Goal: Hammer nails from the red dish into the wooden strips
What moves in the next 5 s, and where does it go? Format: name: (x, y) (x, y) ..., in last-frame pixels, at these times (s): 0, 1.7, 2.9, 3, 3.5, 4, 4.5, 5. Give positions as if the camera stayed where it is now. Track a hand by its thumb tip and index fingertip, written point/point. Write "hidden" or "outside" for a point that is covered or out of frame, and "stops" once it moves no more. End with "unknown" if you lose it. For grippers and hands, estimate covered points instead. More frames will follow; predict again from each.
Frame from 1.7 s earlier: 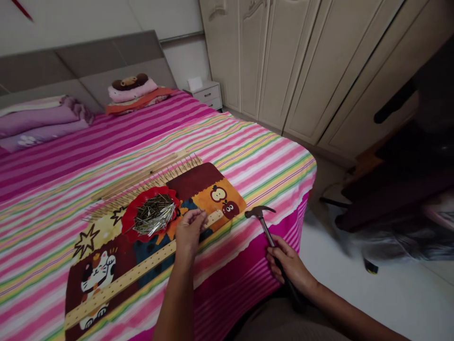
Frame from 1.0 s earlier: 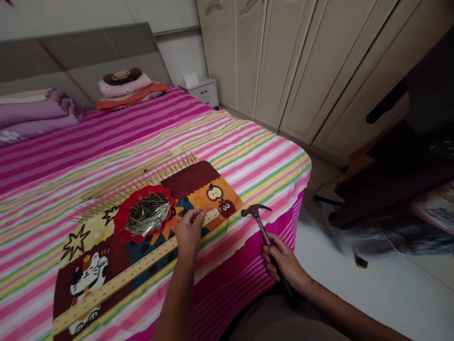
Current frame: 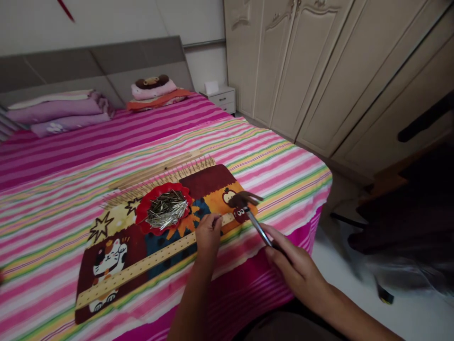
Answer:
claw hammer with black grip: (265, 237) (278, 249) (274, 241) (275, 243) stops
metal nail: (221, 220) hidden (213, 223) hidden hidden hidden hidden hidden
metal nail: hidden hidden hidden hidden hidden (185, 213) (197, 222) (201, 224)
right hand: (266, 250)/(257, 225) (275, 246)/(273, 231) (271, 237)/(269, 223) (272, 238)/(272, 225) stops

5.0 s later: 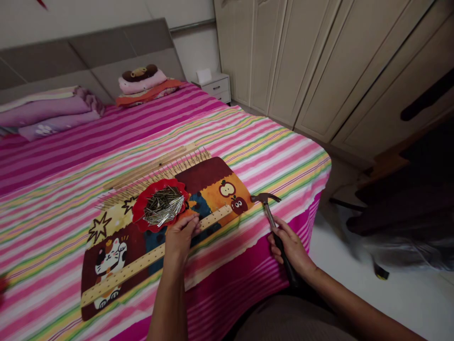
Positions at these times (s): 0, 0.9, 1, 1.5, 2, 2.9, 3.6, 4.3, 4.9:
claw hammer with black grip: (275, 232) (274, 233) (275, 233) (231, 234) (268, 228) (272, 232) (273, 233) (274, 233) (230, 236)
metal nail: hidden hidden hidden hidden hidden (166, 209) (193, 218) (200, 222) (201, 222)
left hand: (201, 217)/(198, 216) (204, 217)/(204, 217) (205, 218)/(205, 218) (205, 218)/(207, 221) (202, 219)/(203, 217) (168, 209)/(167, 212) (194, 219)/(193, 216) (199, 221)/(200, 220) (200, 221)/(202, 226)
right hand: (272, 227)/(271, 215) (271, 229)/(271, 216) (271, 232)/(270, 216) (238, 244)/(220, 222) (266, 226)/(264, 211) (270, 227)/(269, 217) (271, 228)/(269, 216) (270, 228)/(268, 217) (237, 245)/(220, 222)

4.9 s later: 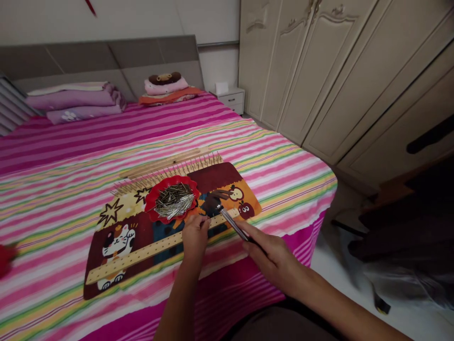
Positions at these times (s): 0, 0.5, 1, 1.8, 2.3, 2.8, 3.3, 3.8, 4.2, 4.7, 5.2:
claw hammer with black grip: (241, 234) (268, 235) (273, 240) (273, 240) (273, 241) (274, 241) (273, 240) (252, 237) (238, 237) (275, 238) (274, 237)
metal nail: hidden hidden hidden (182, 211) (198, 224) (199, 221) (201, 222) (201, 224) (202, 223) hidden hidden
left hand: (208, 219)/(209, 224) (208, 220)/(210, 222) (182, 207)/(182, 207) (182, 212)/(178, 212) (199, 226)/(196, 224) (201, 218)/(198, 219) (202, 220)/(200, 220) (201, 222)/(203, 224) (202, 223)/(204, 224) (175, 213)/(177, 214) (174, 207)/(173, 207)
right hand: (247, 243)/(232, 219) (266, 233)/(262, 218) (271, 236)/(269, 226) (271, 236)/(269, 225) (272, 237)/(269, 226) (271, 237)/(269, 225) (271, 236)/(269, 225) (255, 245)/(245, 223) (243, 245)/(228, 224) (273, 234)/(271, 224) (274, 234)/(271, 224)

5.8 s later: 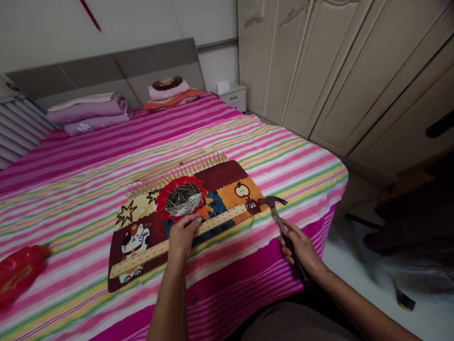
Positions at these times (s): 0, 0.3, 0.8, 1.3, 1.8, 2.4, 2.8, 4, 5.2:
claw hammer with black grip: (283, 232) (283, 232) (283, 233) (231, 231) (275, 226) (280, 231) (282, 232) (283, 231) (239, 230)
metal nail: hidden hidden hidden hidden hidden hidden (187, 205) (200, 224) (201, 225)
left hand: (203, 217)/(201, 216) (203, 219)/(203, 217) (205, 221)/(207, 222) (206, 221)/(207, 225) (198, 220)/(200, 217) (191, 205)/(192, 206) (189, 204)/(187, 206) (200, 221)/(197, 222) (199, 226)/(200, 226)
right hand: (282, 228)/(279, 218) (282, 228)/(278, 219) (281, 229)/(278, 218) (237, 238)/(218, 219) (274, 224)/(271, 212) (279, 227)/(277, 219) (280, 227)/(277, 219) (281, 228)/(278, 219) (243, 236)/(228, 217)

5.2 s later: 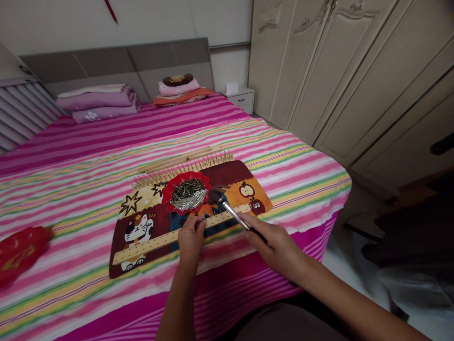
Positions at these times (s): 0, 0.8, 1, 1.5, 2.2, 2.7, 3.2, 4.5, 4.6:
claw hammer with black grip: (245, 226) (284, 233) (285, 234) (286, 235) (284, 236) (285, 236) (285, 237) (277, 231) (260, 229)
metal nail: hidden hidden hidden hidden hidden (191, 218) (196, 222) stops
left hand: (203, 221)/(203, 221) (198, 216)/(199, 219) (195, 215)/(198, 217) (195, 216)/(198, 216) (195, 216)/(196, 218) (195, 221)/(189, 217) (198, 220)/(194, 220) (197, 223)/(200, 223) (197, 223)/(200, 223)
right hand: (249, 232)/(235, 214) (282, 229)/(279, 221) (283, 228)/(280, 221) (282, 229)/(279, 221) (282, 230)/(280, 222) (283, 230)/(280, 222) (283, 230)/(280, 222) (275, 232)/(270, 214) (262, 234)/(253, 215)

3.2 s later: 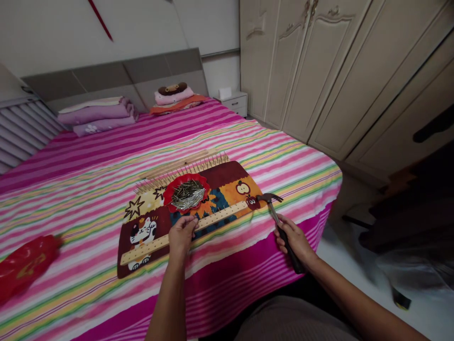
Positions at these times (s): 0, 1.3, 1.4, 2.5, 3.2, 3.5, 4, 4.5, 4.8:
claw hammer with black grip: (280, 228) (270, 222) (254, 220) (238, 213) (266, 200) (266, 200) (267, 202) (274, 207) (271, 206)
left hand: (198, 218)/(195, 218) (198, 221)/(200, 221) (198, 221)/(200, 221) (198, 222)/(200, 221) (181, 219)/(181, 218) stops
right hand: (277, 221)/(275, 215) (268, 222)/(263, 207) (255, 224)/(247, 208) (238, 215)/(229, 202) (251, 197)/(247, 194) (244, 200)/(239, 200) (265, 208)/(264, 200) (274, 210)/(267, 202) (273, 214)/(264, 198)

